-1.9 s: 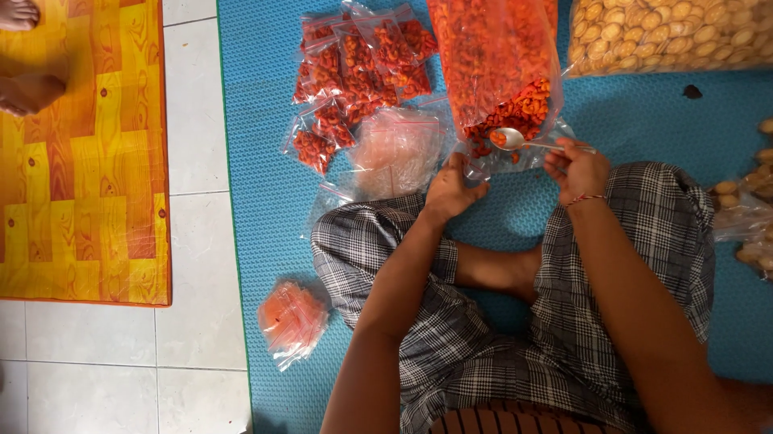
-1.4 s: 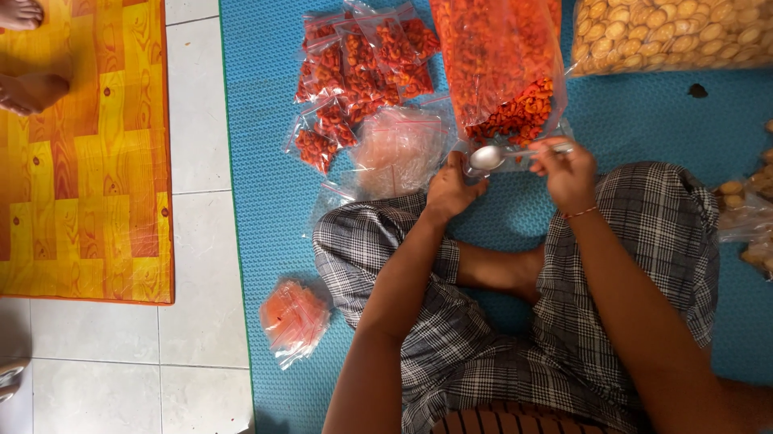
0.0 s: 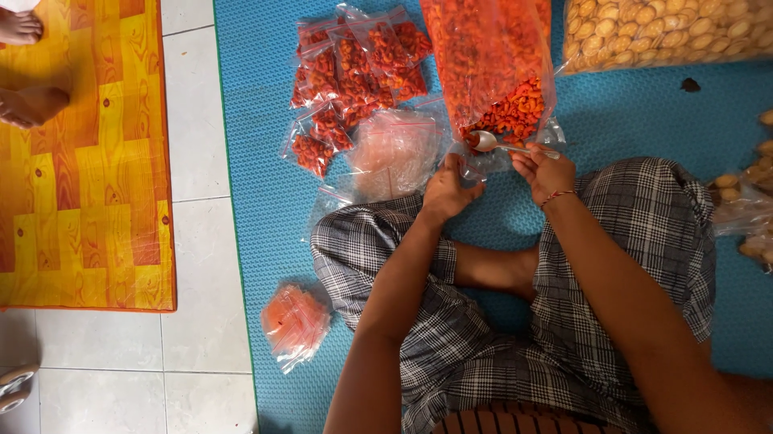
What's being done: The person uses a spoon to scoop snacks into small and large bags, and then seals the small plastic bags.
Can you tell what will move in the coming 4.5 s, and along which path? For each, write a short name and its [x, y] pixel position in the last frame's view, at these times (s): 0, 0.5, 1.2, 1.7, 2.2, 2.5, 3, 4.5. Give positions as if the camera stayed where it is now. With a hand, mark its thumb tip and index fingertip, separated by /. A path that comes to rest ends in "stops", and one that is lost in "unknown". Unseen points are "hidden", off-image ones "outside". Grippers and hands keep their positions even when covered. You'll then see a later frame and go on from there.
metal spoon: [505, 146] [500, 145] [502, 157] [526, 121] [517, 129] [518, 128] [522, 146] [514, 148]
right hand: [538, 147]/[531, 145] [533, 147]/[528, 145] [518, 149]/[517, 144] [551, 125]/[546, 120] [546, 135]/[538, 130] [555, 135]/[545, 131] [564, 137]/[554, 136] [546, 147]/[537, 145]

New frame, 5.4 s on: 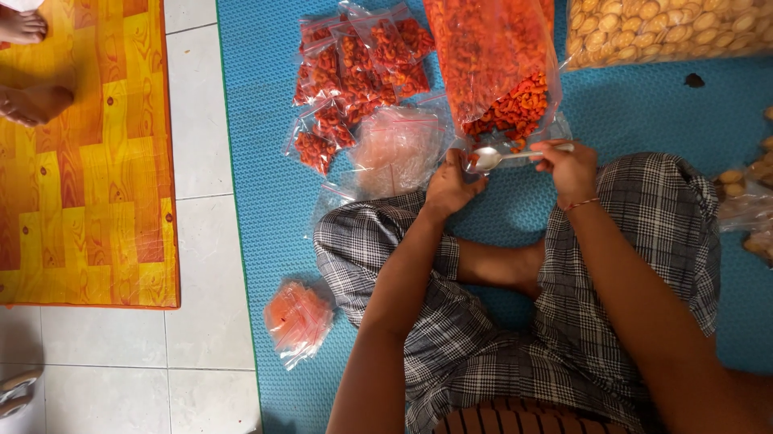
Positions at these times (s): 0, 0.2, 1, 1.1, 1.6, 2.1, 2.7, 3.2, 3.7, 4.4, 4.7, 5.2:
metal spoon: [510, 156] [509, 152] [545, 142] [547, 140] [542, 142] [527, 148] [507, 160] [542, 141] [552, 139] [530, 142] [534, 141] [523, 143]
right hand: [542, 146]/[537, 142] [539, 145]/[534, 143] [585, 139]/[572, 140] [587, 137]/[572, 138] [569, 137]/[562, 138] [564, 146]/[553, 143] [528, 148]/[528, 145] [571, 137]/[566, 137] [573, 136]/[568, 135] [562, 143]/[556, 140] [572, 143]/[563, 141] [567, 139]/[556, 140]

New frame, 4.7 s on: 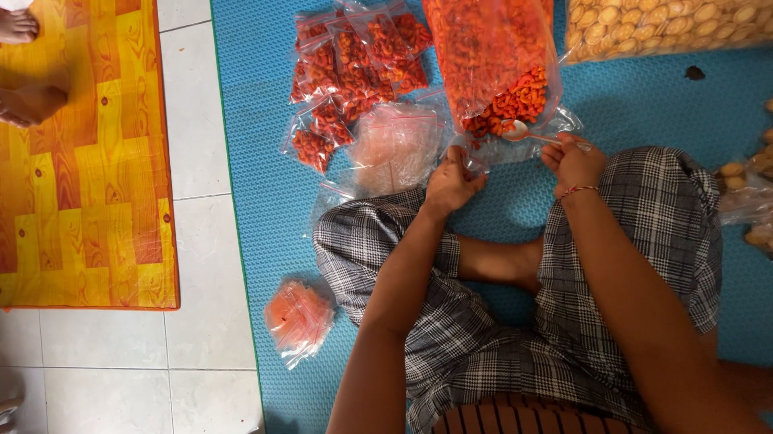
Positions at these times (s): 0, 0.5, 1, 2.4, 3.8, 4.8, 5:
metal spoon: [533, 136] [522, 138] [512, 141] [501, 157] [505, 142] [495, 158] [529, 133]
right hand: [571, 137]/[563, 135] [566, 133]/[555, 134] [547, 133]/[542, 133] [522, 145]/[517, 151] [536, 143]/[527, 140] [514, 148]/[510, 152] [567, 129]/[555, 129]

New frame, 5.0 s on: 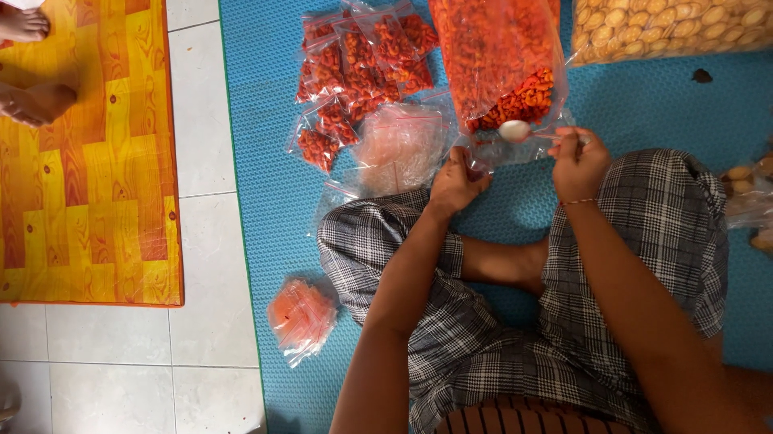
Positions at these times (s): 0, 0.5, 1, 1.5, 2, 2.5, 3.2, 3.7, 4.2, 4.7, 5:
metal spoon: [535, 135] [524, 136] [527, 135] [506, 156] [518, 135] [521, 135] [529, 136] [509, 140] [511, 138] [500, 159] [509, 146]
right hand: [573, 131]/[560, 132] [559, 140]/[546, 137] [571, 138]/[557, 135] [530, 146]/[523, 151] [549, 135]/[538, 134] [565, 135]/[551, 133] [562, 131]/[551, 134] [543, 143]/[533, 139] [551, 140]/[541, 137] [518, 148]/[514, 153] [545, 137]/[533, 142]

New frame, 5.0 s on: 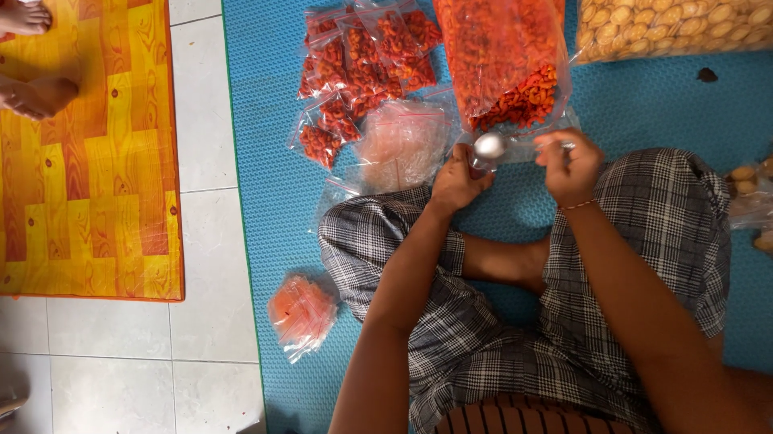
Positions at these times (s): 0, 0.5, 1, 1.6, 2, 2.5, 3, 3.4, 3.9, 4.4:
metal spoon: [513, 145] [514, 134] [522, 133] [530, 129] [505, 158] [518, 132] [517, 133] [519, 141] [531, 134] [511, 137]
right hand: [549, 137]/[537, 141] [544, 135]/[535, 132] [556, 135]/[545, 133] [570, 134]/[559, 131] [532, 146]/[529, 148] [549, 131]/[541, 131] [555, 139]/[545, 135] [563, 125]/[554, 130] [561, 128]/[551, 131] [551, 139]/[539, 135]

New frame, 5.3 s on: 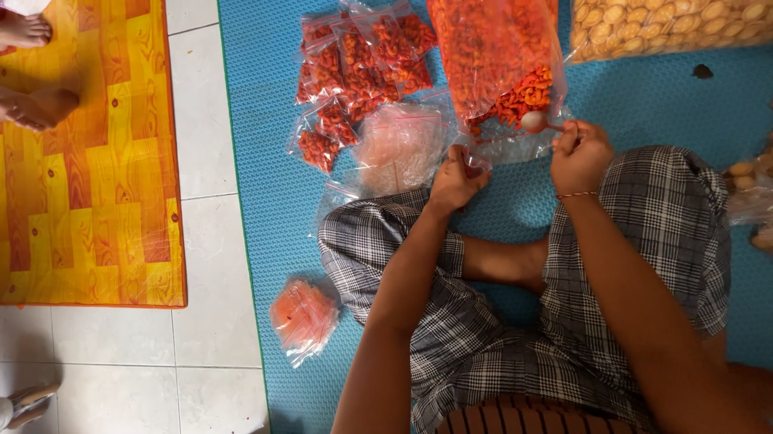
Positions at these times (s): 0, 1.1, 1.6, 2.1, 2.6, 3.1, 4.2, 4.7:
metal spoon: [548, 127] [530, 133] [522, 130] [520, 140] [511, 143] [493, 140] [498, 179] [500, 179]
left hand: [490, 174]/[466, 156] [490, 175]/[466, 156] [490, 176]/[467, 157] [491, 176]/[467, 156] [484, 159]/[463, 142] [502, 156]/[476, 137] [477, 175]/[465, 153] [479, 172]/[466, 149]
right hand: [571, 123]/[568, 127] [571, 131]/[556, 132] [558, 133]/[546, 129] [561, 131]/[551, 134] [522, 157]/[524, 150] [485, 182]/[509, 161] [472, 175]/[474, 151] [476, 158]/[480, 152]

